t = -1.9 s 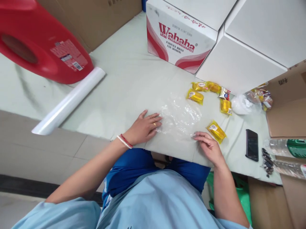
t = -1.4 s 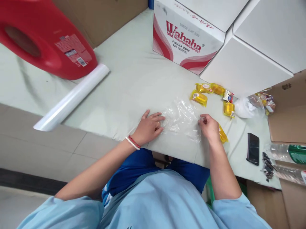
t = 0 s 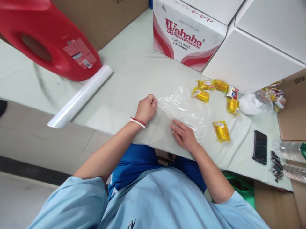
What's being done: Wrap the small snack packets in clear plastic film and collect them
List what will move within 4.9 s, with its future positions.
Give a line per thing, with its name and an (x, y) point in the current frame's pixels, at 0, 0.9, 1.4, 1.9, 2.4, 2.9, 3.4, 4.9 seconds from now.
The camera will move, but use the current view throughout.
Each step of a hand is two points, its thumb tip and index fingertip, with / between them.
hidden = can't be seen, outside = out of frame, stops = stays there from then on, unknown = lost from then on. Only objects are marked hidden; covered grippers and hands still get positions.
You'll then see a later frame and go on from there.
clear plastic film sheet: (185, 113) (191, 116) (190, 117) (186, 117) (183, 120) (176, 121) (177, 121) (176, 116)
left hand: (155, 100)/(156, 104) (175, 118)/(179, 119) (170, 103)/(172, 105) (175, 109)/(174, 104) (170, 122)/(172, 106) (164, 133)/(169, 109) (153, 121)/(165, 105) (174, 114)/(174, 102)
right hand: (173, 132)/(167, 125) (162, 139)/(163, 132) (162, 141)/(159, 128) (161, 140)/(156, 129) (175, 146)/(172, 132) (200, 135)/(196, 130) (153, 145)/(148, 133) (193, 126)/(193, 117)

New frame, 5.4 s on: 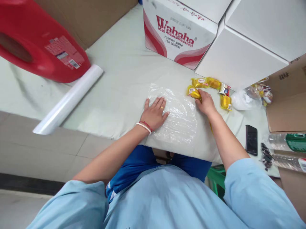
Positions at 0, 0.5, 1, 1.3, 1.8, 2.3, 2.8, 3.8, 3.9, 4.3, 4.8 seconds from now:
red and white snack packet: (225, 90) (223, 89) (226, 86) (180, 114) (172, 119) (176, 110) (168, 111) (164, 117) stops
yellow snack packet: (226, 103) (226, 103) (226, 103) (226, 103) (226, 103) (226, 103) (226, 103) (204, 97) (185, 103) (168, 110) (170, 105)
left hand: (168, 112)/(167, 100) (168, 112)/(167, 100) (168, 111)/(167, 100) (166, 109)/(166, 100) (164, 110)/(167, 102) (160, 110)/(160, 100) stops
right hand: (196, 98)/(199, 90) (218, 95)/(224, 88) (229, 84)/(225, 89) (183, 110)/(179, 112) (173, 123)/(170, 113) (177, 116)/(176, 105) (173, 119)/(166, 114) (205, 104)/(206, 93) (189, 111)/(185, 99) (176, 116)/(170, 105) (174, 112)/(168, 103)

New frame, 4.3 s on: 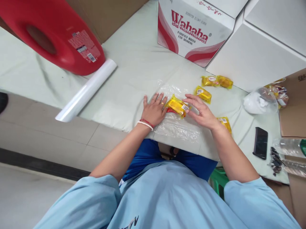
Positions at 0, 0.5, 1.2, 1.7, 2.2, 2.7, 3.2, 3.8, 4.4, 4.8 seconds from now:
clear plastic film sheet: (178, 114) (178, 114) (178, 114) (176, 112) (178, 108) (178, 104) (177, 103) (173, 101) (177, 101) (176, 103)
left hand: (167, 107)/(169, 97) (168, 106)/(169, 97) (160, 107)/(163, 97) (152, 138)/(152, 132) (152, 110)/(150, 110) (158, 89)/(154, 91) (158, 95)/(157, 96) (152, 80)/(151, 83) (166, 87)/(167, 90) (183, 92)/(173, 93)
right hand: (186, 112)/(181, 101) (184, 108)/(178, 99) (184, 116)/(182, 103) (189, 141)/(186, 139) (198, 119)/(197, 121) (196, 102)/(197, 103) (200, 104)/(197, 101) (179, 109)/(174, 105) stops

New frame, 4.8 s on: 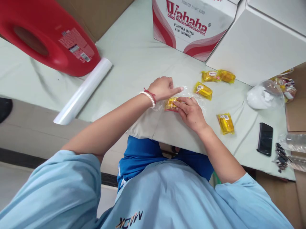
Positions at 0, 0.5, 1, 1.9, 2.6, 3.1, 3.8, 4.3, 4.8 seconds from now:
clear plastic film sheet: (175, 101) (175, 98) (169, 98) (176, 99) (179, 100) (178, 100) (177, 99) (169, 96) (171, 100)
red and white snack packet: (172, 109) (171, 109) (170, 109) (178, 110) (181, 113) (181, 114) hidden hidden hidden
yellow snack packet: (173, 103) (172, 102) (172, 102) (179, 105) (179, 104) (179, 103) (179, 103) (173, 98) (172, 102)
left hand: (182, 89)/(172, 90) (167, 85)/(167, 86) (152, 72)/(148, 77) (173, 105)/(176, 106) (180, 109)/(184, 105) (180, 110)/(183, 102) (181, 109)/(184, 103) (177, 108)/(180, 109) (174, 107)/(166, 100)
right hand: (178, 108)/(171, 103) (178, 109)/(172, 104) (179, 108)/(172, 104) (179, 100)/(179, 101) (178, 98)/(180, 99) (179, 90)/(183, 80) (180, 87)/(184, 88) (178, 102)/(173, 98) (176, 109)/(169, 104)

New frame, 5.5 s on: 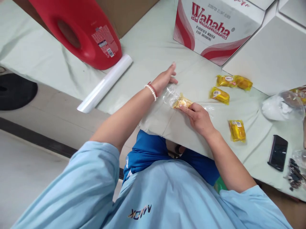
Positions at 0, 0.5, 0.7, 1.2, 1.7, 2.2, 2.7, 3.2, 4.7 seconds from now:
clear plastic film sheet: (180, 101) (181, 101) (183, 101) (185, 100) (197, 107) (197, 107) (201, 110) (198, 109) (204, 115)
red and white snack packet: hidden hidden hidden hidden (193, 113) (195, 113) (196, 114) (193, 115) (201, 112)
yellow snack packet: (183, 103) (185, 103) (185, 103) (186, 100) (195, 105) (197, 104) (198, 106) (195, 106) hidden
left hand: (177, 66)/(179, 74) (174, 100)/(170, 98) (174, 97)/(172, 97) (194, 111)/(191, 104) (186, 112)/(192, 105) (184, 111)/(191, 105) (185, 113)/(194, 106) (186, 114)/(194, 107) (209, 132)/(214, 124)
right hand: (186, 113)/(178, 108) (186, 112)/(178, 108) (186, 111)/(178, 109) (187, 114)/(181, 116) (197, 131)/(191, 129) (208, 110)/(202, 106) (231, 113)/(225, 108) (208, 115)/(211, 116) (217, 120)/(203, 119)

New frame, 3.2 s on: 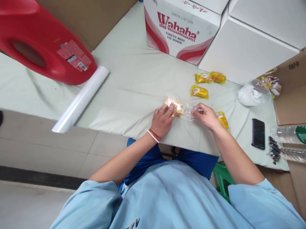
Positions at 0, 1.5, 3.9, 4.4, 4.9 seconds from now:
clear plastic film sheet: (180, 108) (186, 113) hidden (278, 92) (278, 92)
red and white snack packet: (177, 114) (183, 111) hidden (278, 91) (278, 91)
yellow snack packet: (175, 106) hidden hidden (278, 95) (278, 95)
left hand: (171, 115)/(178, 107) (195, 128)/(198, 119) (148, 126)/(152, 122) (187, 104)/(184, 101) (184, 99)/(181, 102)
right hand: (192, 112)/(195, 112) (199, 116)/(187, 117) unknown

